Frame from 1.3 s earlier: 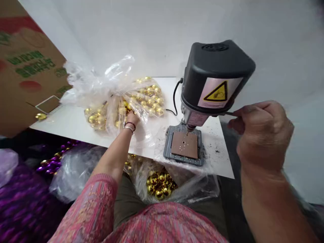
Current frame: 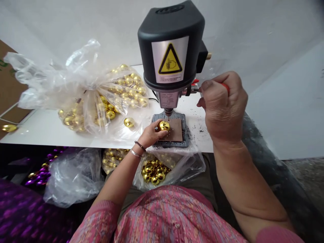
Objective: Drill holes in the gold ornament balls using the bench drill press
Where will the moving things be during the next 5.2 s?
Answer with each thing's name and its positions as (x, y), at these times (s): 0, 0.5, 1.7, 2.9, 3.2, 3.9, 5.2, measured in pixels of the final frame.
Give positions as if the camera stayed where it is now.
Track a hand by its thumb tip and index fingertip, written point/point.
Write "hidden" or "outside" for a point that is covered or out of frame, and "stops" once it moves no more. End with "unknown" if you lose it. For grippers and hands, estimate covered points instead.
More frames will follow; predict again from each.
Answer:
gold ornament ball: (129, 123) (129, 123) (129, 123) (128, 132) (149, 133) (166, 125) (169, 126)
drill press lever with red grip: (211, 88) (210, 89) (206, 90) (206, 92) (208, 91) (209, 75) (199, 119)
left hand: (167, 131)/(165, 121) (173, 132)/(170, 120) (173, 132)/(170, 122) (124, 131)/(127, 122) (153, 137)/(150, 125) (170, 129)/(167, 120) (173, 131)/(170, 120)
right hand: (202, 81)/(204, 92) (203, 82)/(204, 91) (207, 87)/(205, 96) (209, 80)/(206, 90) (210, 73)/(208, 88) (212, 41)/(203, 68) (191, 120)/(192, 117)

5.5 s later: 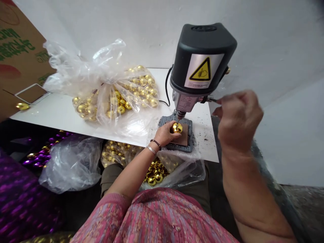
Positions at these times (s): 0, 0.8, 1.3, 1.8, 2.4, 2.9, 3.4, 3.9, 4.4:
gold ornament ball: hidden hidden hidden (143, 129) (170, 128) (176, 129) stops
drill press lever with red grip: (223, 103) (226, 98) (224, 101) (223, 102) (227, 99) (228, 98) (218, 120) (214, 124) (220, 112)
left hand: (180, 135)/(178, 124) (144, 134)/(144, 127) (126, 112)/(124, 106) (140, 130)/(144, 121) (174, 132)/(172, 124) (179, 135)/(177, 124) stops
right hand: (225, 100)/(220, 106) (231, 84)/(222, 93) (227, 91)/(221, 99) (229, 90)/(222, 99) (228, 83)/(226, 99) (231, 82)/(227, 97) (211, 118)/(211, 118) (206, 124)/(205, 121) (219, 111)/(215, 112)

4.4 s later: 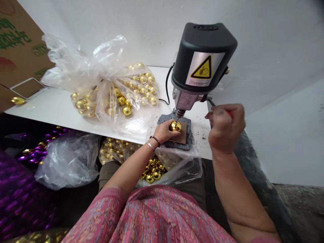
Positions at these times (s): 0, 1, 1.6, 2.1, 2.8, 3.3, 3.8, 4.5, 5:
gold ornament ball: (127, 111) hidden (146, 125) (172, 125) (176, 127) stops
drill press lever with red grip: (219, 110) (225, 96) (224, 99) (230, 83) (229, 91) (226, 97) (217, 117) (209, 123) (222, 100)
left hand: (179, 133)/(177, 123) (124, 109)/(123, 105) (142, 125)/(145, 122) (175, 129)/(173, 123) (177, 134)/(176, 121) stops
right hand: (218, 109)/(214, 110) (232, 83)/(222, 94) (232, 87)/(223, 96) (240, 56)/(227, 78) (234, 69)/(227, 86) (229, 82)/(227, 95) (212, 117)/(210, 115) (203, 122)/(203, 119) (228, 95)/(219, 103)

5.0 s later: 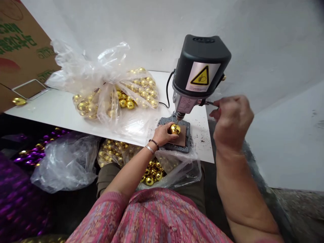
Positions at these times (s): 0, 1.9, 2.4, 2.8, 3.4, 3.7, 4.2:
gold ornament ball: (130, 105) (136, 108) (160, 131) (170, 127) (176, 130) stops
drill press lever with red grip: (220, 105) (223, 102) (222, 102) (224, 101) (223, 102) (217, 116) (212, 124)
left hand: (177, 136)/(175, 125) (140, 107)/(137, 107) (159, 129)/(160, 124) (173, 132)/(170, 125) (177, 136)/(177, 124) stops
right hand: (224, 100)/(217, 107) (228, 91)/(218, 101) (231, 89)/(222, 100) (228, 87)/(221, 101) (225, 90)/(220, 103) (211, 115)/(210, 116) (207, 123)/(204, 121)

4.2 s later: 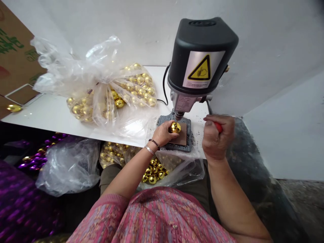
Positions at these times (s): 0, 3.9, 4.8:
gold ornament ball: hidden (144, 120) (168, 128)
drill press lever with red grip: (215, 123) (226, 102) (230, 86)
left hand: (177, 134)/(176, 122) (145, 124)/(143, 114) (172, 128)/(169, 126)
right hand: (209, 122)/(206, 119) (236, 93)/(221, 100) (236, 61)/(231, 83)

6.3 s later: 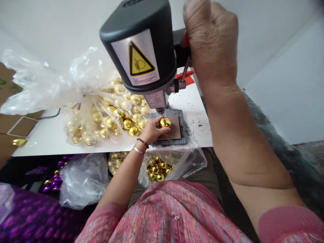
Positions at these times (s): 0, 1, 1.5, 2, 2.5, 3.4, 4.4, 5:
gold ornament ball: (165, 123) (167, 123) (167, 124) (161, 131) hidden hidden hidden hidden
gold ornament ball: (134, 132) (134, 132) (134, 132) (134, 132) (135, 130) (148, 130) (166, 123) (167, 123)
drill press lever with red grip: (190, 54) (192, 109) (189, 117) (195, 82) (193, 86) (190, 86) (193, 78) (194, 104)
left hand: (170, 129)/(166, 118) (172, 129)/(167, 118) (171, 129)/(166, 117) (167, 139)/(164, 130) (134, 130)/(133, 125) (142, 130)/(146, 123) (169, 130)/(165, 118) (169, 130)/(165, 117)
right hand: outside/(188, 35) (186, 109)/(187, 113) (183, 117)/(184, 117) (189, 59)/(192, 79) (191, 68)/(192, 84) (188, 66)/(192, 88) (185, 49)/(192, 78) (186, 100)/(189, 106)

